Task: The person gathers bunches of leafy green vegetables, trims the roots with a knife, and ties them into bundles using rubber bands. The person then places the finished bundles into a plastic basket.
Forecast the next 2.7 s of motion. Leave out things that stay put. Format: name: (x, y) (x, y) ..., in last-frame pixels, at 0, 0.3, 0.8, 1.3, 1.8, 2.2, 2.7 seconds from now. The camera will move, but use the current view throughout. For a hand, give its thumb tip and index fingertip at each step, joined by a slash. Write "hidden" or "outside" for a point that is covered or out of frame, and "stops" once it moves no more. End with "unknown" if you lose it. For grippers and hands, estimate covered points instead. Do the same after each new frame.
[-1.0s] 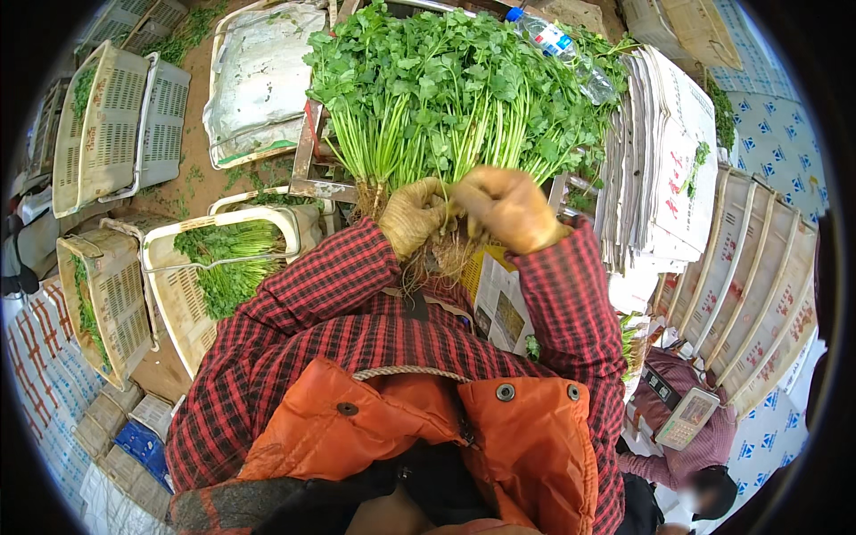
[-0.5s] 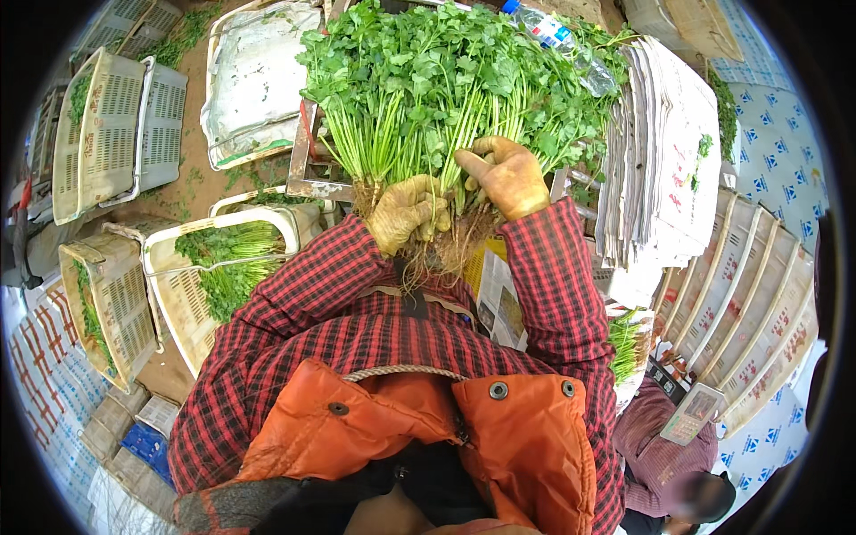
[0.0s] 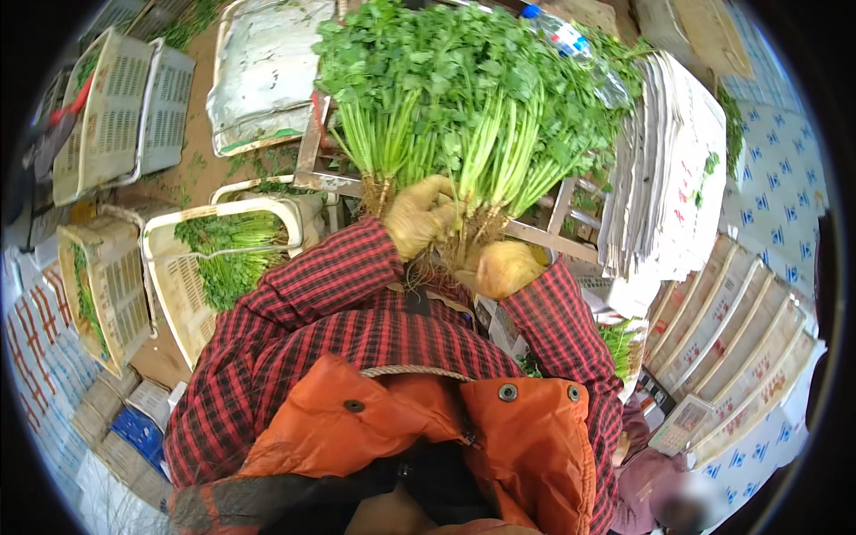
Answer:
bunch of leafy greens with roots: (461, 127) (451, 124) (466, 121) (459, 116) (493, 121) (495, 109) (513, 131)
left hand: (462, 209)/(462, 197) (464, 227)/(468, 213) (457, 214)/(454, 202) (397, 110)/(362, 86) (359, 126)/(345, 107) (454, 136)/(428, 111) (568, 110)/(589, 91)
right hand: (458, 287)/(484, 290) (472, 219)/(495, 224) (672, 165)/(657, 168) (502, 156)/(544, 148) (582, 162)/(594, 160) (534, 140)/(550, 116) (543, 164)/(595, 132)

